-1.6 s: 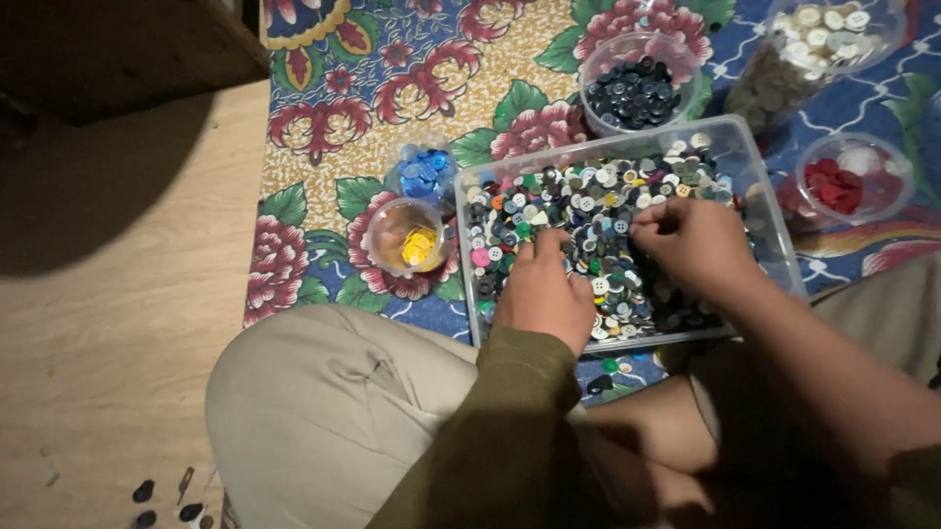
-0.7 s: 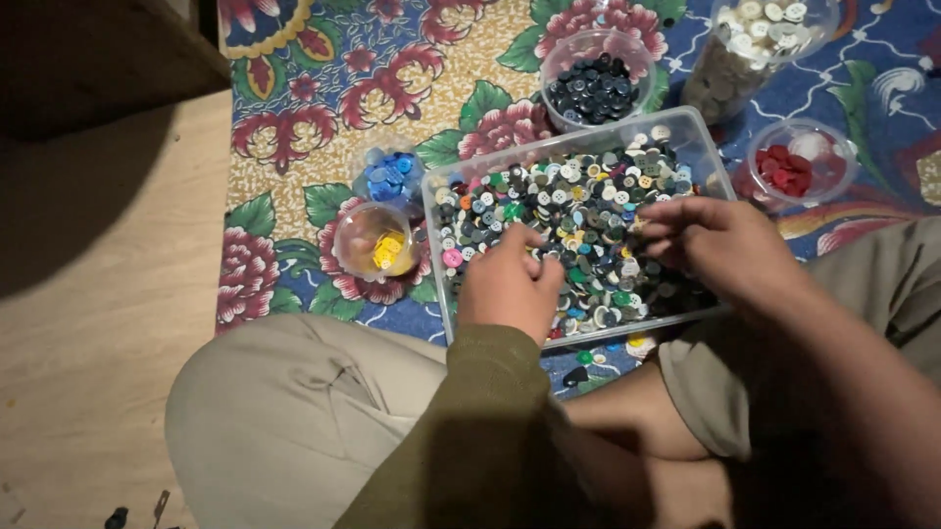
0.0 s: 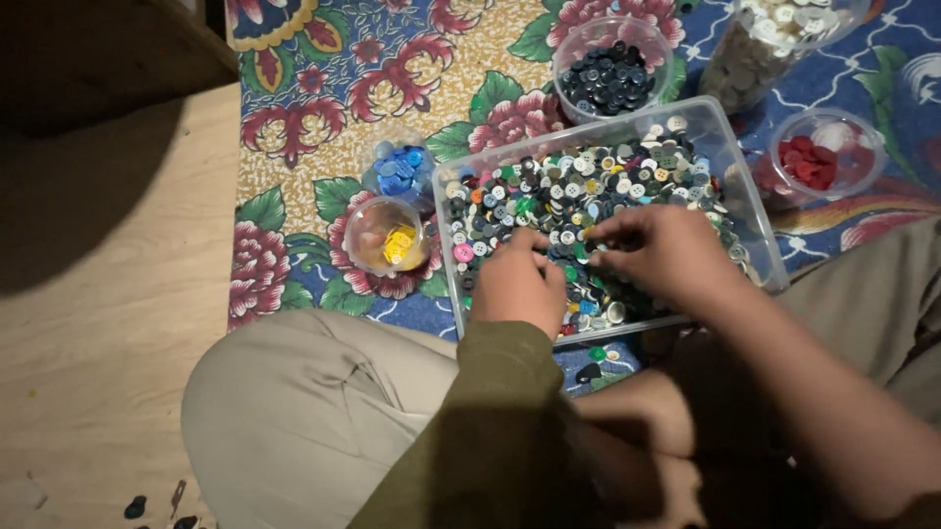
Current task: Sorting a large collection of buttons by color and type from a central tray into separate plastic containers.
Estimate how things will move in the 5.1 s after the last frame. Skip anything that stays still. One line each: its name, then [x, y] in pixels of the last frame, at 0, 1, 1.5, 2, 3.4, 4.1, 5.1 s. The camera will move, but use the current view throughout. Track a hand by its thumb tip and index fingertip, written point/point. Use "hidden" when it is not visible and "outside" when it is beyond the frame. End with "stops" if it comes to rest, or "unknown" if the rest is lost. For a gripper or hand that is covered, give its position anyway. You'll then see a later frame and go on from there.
left hand: [549, 271]/[544, 253] [590, 289]/[595, 286] [599, 272]/[596, 259] [577, 256]/[579, 241] [548, 279]/[547, 272] [557, 282]/[555, 269] [584, 302]/[596, 296]
right hand: [603, 265]/[596, 243] [647, 254]/[635, 235] [620, 261]/[617, 242] [603, 252]/[609, 233] [680, 249]/[674, 234] [620, 207]/[619, 188] [627, 272]/[605, 258]

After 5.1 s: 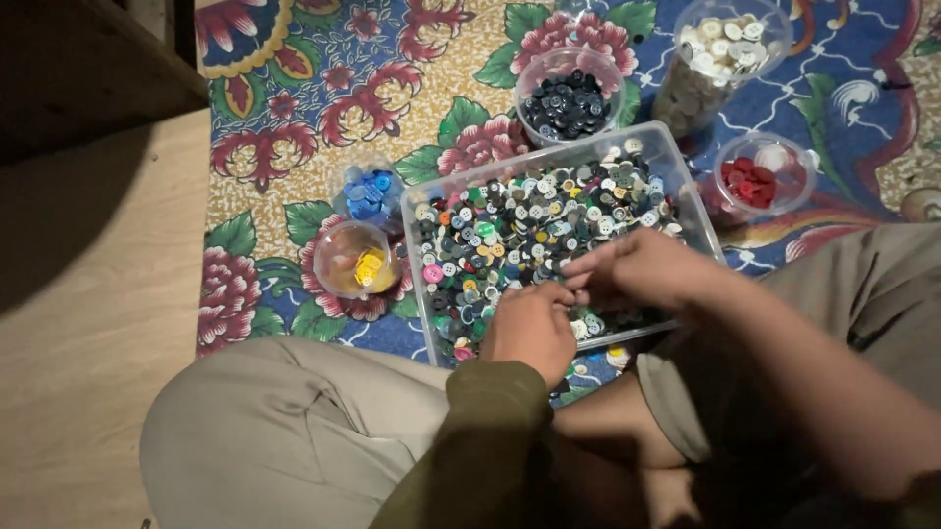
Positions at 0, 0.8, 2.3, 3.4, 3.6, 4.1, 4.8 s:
left hand: [556, 314]/[567, 308] [531, 300]/[518, 256] [558, 341]/[543, 317] [554, 349]/[548, 316] [556, 346]/[539, 317] [560, 340]/[547, 310] [580, 296]/[569, 284]
right hand: [595, 284]/[575, 271] [592, 264]/[590, 240] [628, 283]/[624, 272] [660, 122]/[655, 109] [655, 232]/[656, 231] [632, 313]/[632, 297] [630, 264]/[628, 257]

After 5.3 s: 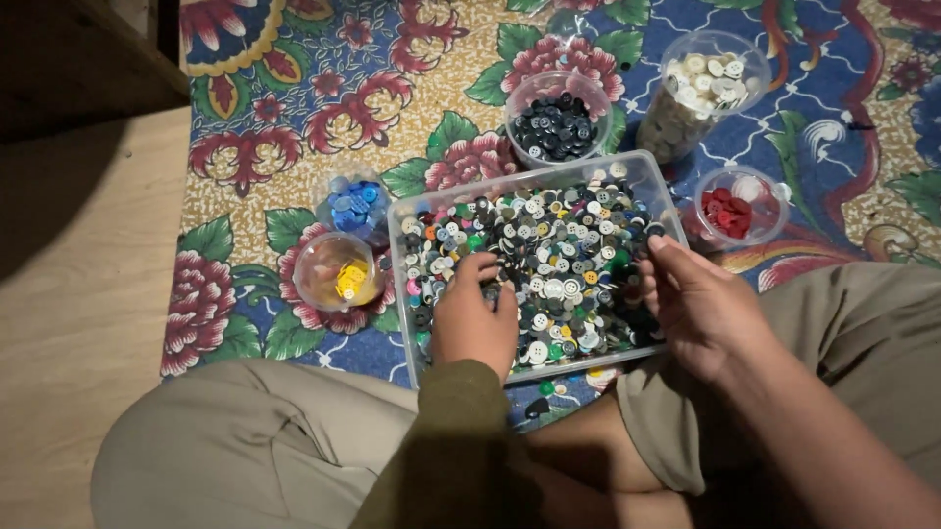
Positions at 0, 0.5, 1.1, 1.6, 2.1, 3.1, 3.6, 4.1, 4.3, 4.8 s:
dark navy button: [654, 234] [618, 257] [592, 265] hidden hidden hidden hidden hidden hidden hidden
small white button: hidden [569, 289] [550, 284] [543, 289] [561, 293] hidden hidden hidden hidden hidden
left hand: [503, 289]/[492, 262] [565, 292]/[563, 269] [538, 290]/[545, 282] [536, 297]/[537, 292] [549, 309]/[549, 300] [536, 338]/[507, 285] [487, 294]/[470, 253] [519, 303]/[509, 286] [470, 280]/[447, 260] [547, 330]/[549, 294]
right hand: [653, 243]/[657, 243] [618, 264]/[611, 262] [601, 263]/[588, 263] [553, 258]/[566, 244] [569, 299]/[570, 313] [556, 315]/[562, 278] [607, 289]/[600, 269] [567, 342]/[563, 297] [602, 301]/[604, 277] [586, 328]/[582, 312]

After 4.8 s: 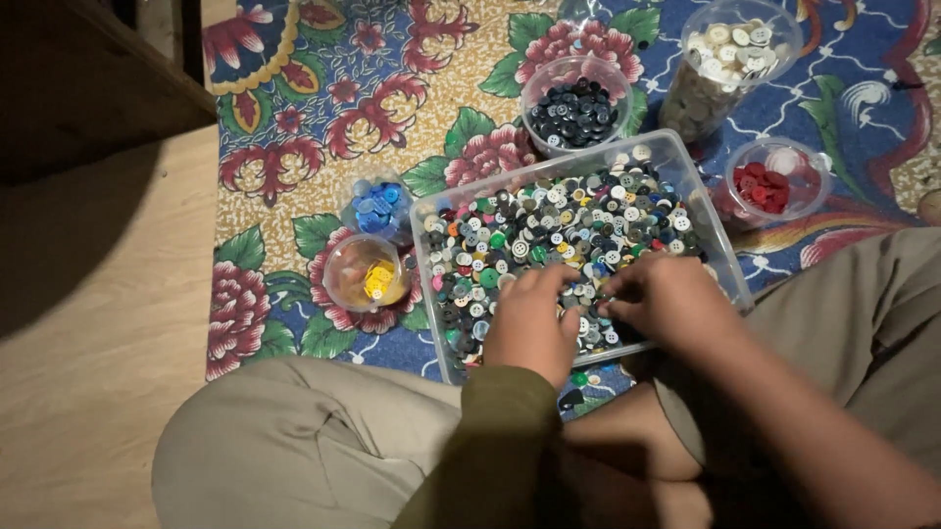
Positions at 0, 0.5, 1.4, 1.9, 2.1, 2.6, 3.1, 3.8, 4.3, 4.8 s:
left hand: [575, 317]/[575, 281] [582, 318]/[584, 293] [546, 296]/[548, 282] [540, 283]/[548, 269] [543, 270]/[555, 270] [557, 283]/[553, 281] [352, 211]/[358, 217] [504, 327]/[513, 331] [517, 306]/[523, 295] [528, 296]/[530, 294]
right hand: [615, 314]/[611, 298] [644, 263]/[638, 263] [750, 178]/[721, 179] [605, 309]/[595, 297] [608, 323]/[600, 302] [609, 320]/[608, 309] [591, 317]/[592, 307] [585, 321]/[574, 312] [604, 321]/[598, 297] [585, 334]/[568, 312]

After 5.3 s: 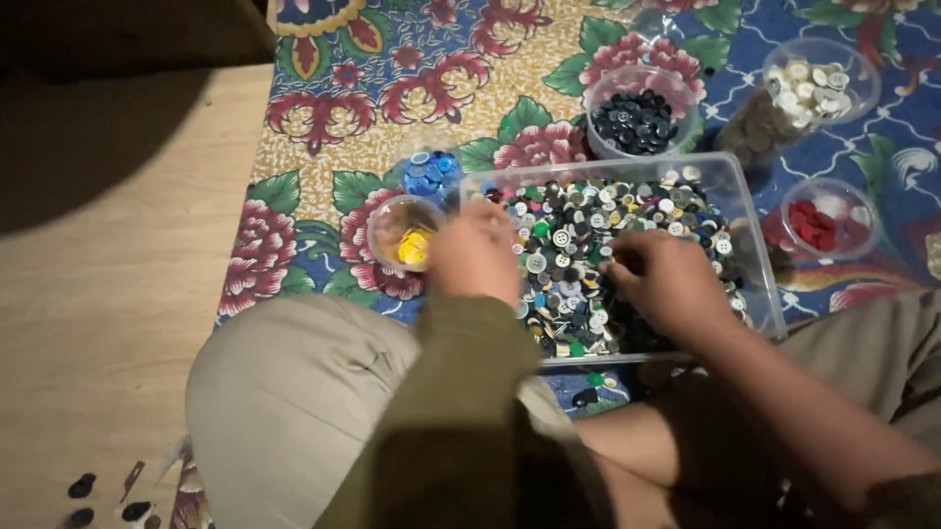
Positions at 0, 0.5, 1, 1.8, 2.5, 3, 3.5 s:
left hand: [494, 226]/[508, 225] [405, 227]/[396, 221] [561, 314]/[559, 322] [572, 295]/[568, 290] [575, 281]/[559, 283] [565, 285]/[555, 241] [595, 329]/[613, 282]
right hand: [613, 272]/[611, 254] [639, 287]/[638, 268] [611, 308]/[592, 296] [634, 297]/[625, 288] [692, 238]/[704, 218] [657, 262]/[659, 265] [707, 108]/[713, 96]

